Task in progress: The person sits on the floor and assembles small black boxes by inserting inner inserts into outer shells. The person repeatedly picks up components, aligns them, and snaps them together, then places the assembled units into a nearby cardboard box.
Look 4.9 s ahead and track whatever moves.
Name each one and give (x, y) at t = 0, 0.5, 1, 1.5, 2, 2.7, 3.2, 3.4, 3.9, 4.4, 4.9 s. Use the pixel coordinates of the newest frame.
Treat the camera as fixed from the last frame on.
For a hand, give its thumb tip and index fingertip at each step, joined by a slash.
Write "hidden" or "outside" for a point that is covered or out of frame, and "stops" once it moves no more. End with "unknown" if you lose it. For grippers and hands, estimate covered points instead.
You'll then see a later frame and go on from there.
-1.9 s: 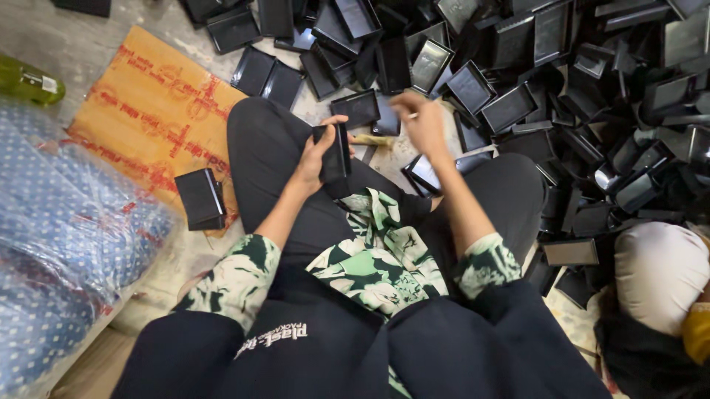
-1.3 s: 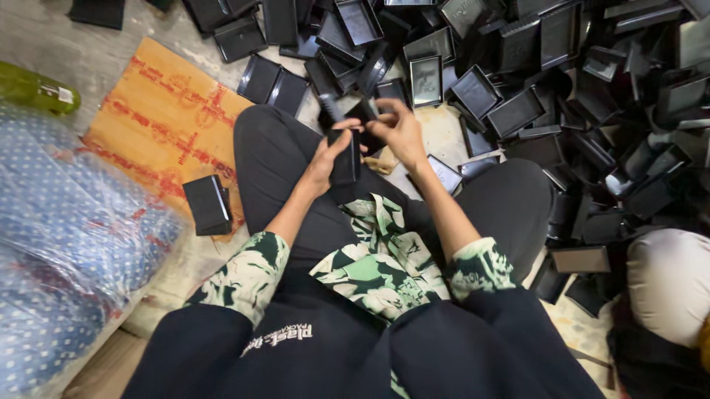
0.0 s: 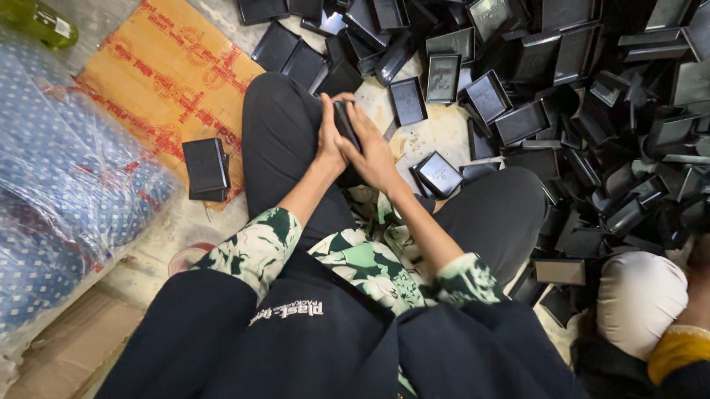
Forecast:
black plastic box shell: (347, 127) (361, 116) (365, 122) (204, 147) (221, 134) stops
black plastic box insert: (349, 125) (361, 117) (364, 122) hidden hidden hidden hidden hidden hidden hidden hidden
black plastic box shell: (407, 101) (407, 101) (407, 101) (405, 98) (344, 91) (304, 111) (307, 107) (306, 108) (307, 110) (319, 132) (325, 130)
black plastic box insert: (275, 47) (275, 47) (275, 47) (275, 47) (275, 47) (281, 55) (386, 135) (371, 124) (358, 121) (343, 108) (359, 112)
left hand: (324, 95)/(351, 99) (336, 105)/(344, 97) (347, 110)/(349, 105) (185, 111)/(184, 104) (312, 101)/(297, 71) (308, 105)/(313, 83) (307, 96)/(311, 72) (304, 94)/(307, 67) (292, 86)/(300, 65) (305, 88)/(324, 79) (312, 87)/(329, 84)
right hand: (338, 140)/(353, 106) (368, 129)/(381, 108) (372, 124)/(385, 126) (383, 134)/(380, 110) (349, 125)/(356, 112) (288, 94)/(290, 61) (399, 127)/(401, 118) (387, 119)/(384, 106) (367, 107)/(372, 99) (347, 132)/(350, 118) (371, 108)/(371, 105)

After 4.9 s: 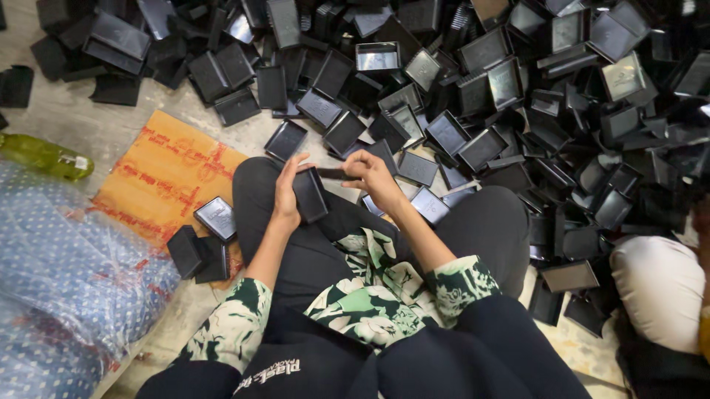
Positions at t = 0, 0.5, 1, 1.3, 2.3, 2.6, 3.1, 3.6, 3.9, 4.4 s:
black plastic box shell: (309, 195) (327, 213) (348, 220) (328, 201) (339, 171) (327, 172) (204, 247) stops
black plastic box insert: (336, 173) (345, 169) (359, 174) (344, 148) (339, 163) (326, 167) hidden hidden hidden hidden
black plastic box shell: (285, 140) (285, 140) (285, 140) (285, 140) (285, 140) (285, 140) (285, 140) (285, 140) (287, 149) (299, 146)
left hand: (292, 161)/(307, 155) (313, 174)/(333, 183) (341, 181)/(358, 182) (300, 164)/(325, 165) (320, 170)/(323, 159) (311, 173)/(309, 163) (190, 221)/(186, 216) (254, 161)/(253, 155) (300, 135)/(277, 104) (304, 131)/(294, 119)
right hand: (347, 167)/(347, 165) (357, 158)/(355, 147) (353, 167)/(357, 144) (346, 166)/(343, 142) (357, 160)/(342, 165) (330, 183)/(338, 177) (377, 193)/(378, 177) (378, 189)/(377, 176) (375, 212)/(370, 192) (389, 183)/(382, 176)

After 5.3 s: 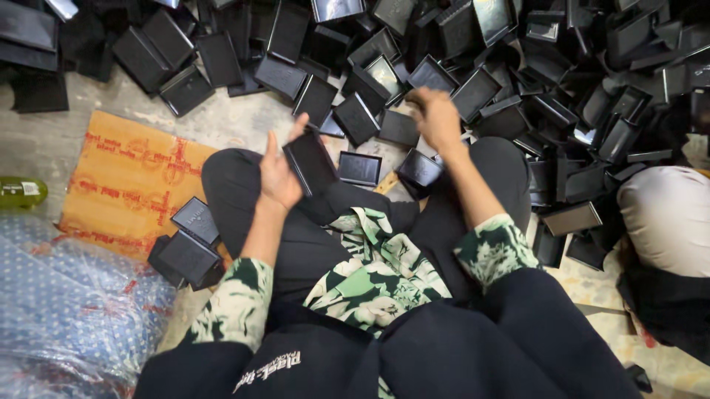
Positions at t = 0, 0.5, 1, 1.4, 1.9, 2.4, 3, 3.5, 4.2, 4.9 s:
black plastic box shell: (311, 162) (321, 186) (328, 185) (331, 185) (329, 184) (326, 175) (336, 156) (331, 150) hidden hidden
black plastic box insert: hidden hidden (426, 93) (423, 84) (409, 108) (349, 148) (335, 150) (329, 148) hidden hidden
left hand: (269, 133)/(307, 116) (298, 154)/(333, 143) (307, 154)/(338, 148) (313, 154)/(340, 150) (303, 152)/(338, 150) (300, 142)/(331, 139) (303, 128)/(323, 126) (294, 123)/(312, 123) (183, 155)/(186, 154) (194, 204)/(186, 197)
right hand: (408, 116)/(408, 95) (407, 85)/(420, 57) (429, 81)/(435, 75) (428, 82)/(431, 64) (416, 114)/(417, 92) (355, 140)/(356, 114) (335, 163)/(340, 128) (340, 168)/(338, 135) (355, 156)/(347, 150) (367, 153)/(364, 142)

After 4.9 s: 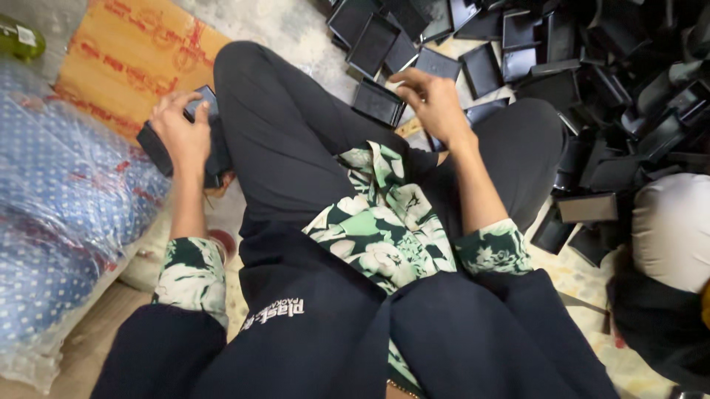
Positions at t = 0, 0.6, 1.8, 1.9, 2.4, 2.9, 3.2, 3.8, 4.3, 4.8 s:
black plastic box shell: hidden (358, 50) (331, 75) (333, 76) (333, 90) (318, 61) (335, 72) (332, 61) (323, 55) (355, 57)
black plastic box insert: hidden hidden (415, 63) (404, 59) (352, 62) (342, 45) (363, 51) (334, 56) (323, 55) (355, 57)
left hand: (205, 106)/(197, 95) (351, 72)/(348, 53) (296, 48)/(335, 40) (297, 49)/(334, 37) (301, 51)/(342, 49) (283, 29)/(316, 24) (293, 36)/(329, 30) (302, 26)/(328, 25) (282, 22)/(304, 28) (338, 55)/(336, 56)
right hand: (398, 90)/(397, 77) (371, 78)/(379, 22) (427, 46)/(434, 33) (409, 46)/(417, 30) (351, 75)/(354, 66) (349, 65)/(351, 28) (353, 56)/(351, 33) (337, 65)/(342, 24) (335, 85)/(343, 35) (365, 58)/(374, 47)

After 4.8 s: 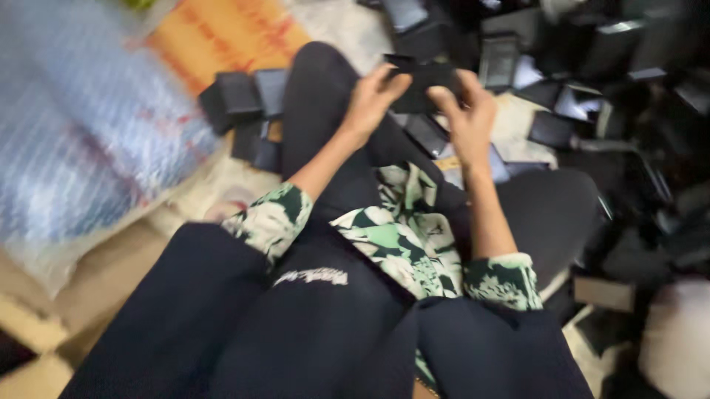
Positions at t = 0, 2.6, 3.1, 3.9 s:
black plastic box shell: (272, 91) (272, 91) (281, 69) (267, 162)
right hand: (432, 90)/(442, 82) (445, 93)/(442, 90) (431, 125)/(428, 121) (444, 126)/(438, 120)

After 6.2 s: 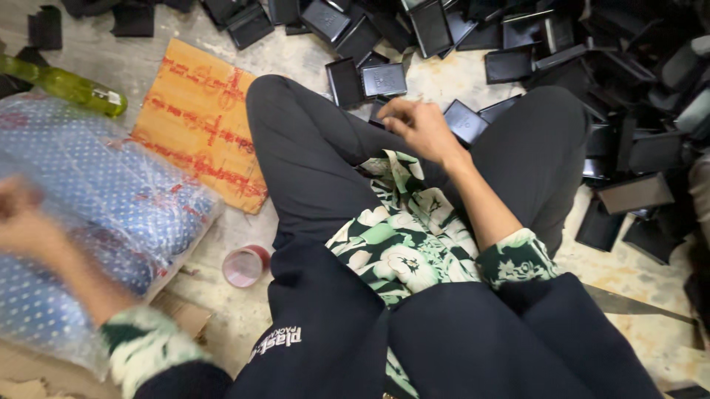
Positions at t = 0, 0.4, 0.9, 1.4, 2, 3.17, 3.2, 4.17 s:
black plastic box shell: (344, 82) (344, 82) (375, 104) (427, 45) (447, 48) hidden hidden hidden
black plastic box insert: hidden hidden hidden (497, 59) (462, 36) hidden hidden hidden
left hand: (61, 167)/(51, 155) (311, 75)/(293, 50) (381, 87)/(383, 74) (427, 15)/(428, 19) (429, 20)/(455, 24) (458, 51)/(465, 66) (455, 49)/(463, 64) unknown
right hand: (387, 123)/(384, 115) (394, 133)/(390, 123) (415, 123)/(413, 114) (483, 67)/(484, 72) (462, 25)/(468, 33) (427, 42)/(440, 26) (425, 40)/(439, 21) (384, 160)/(383, 151)

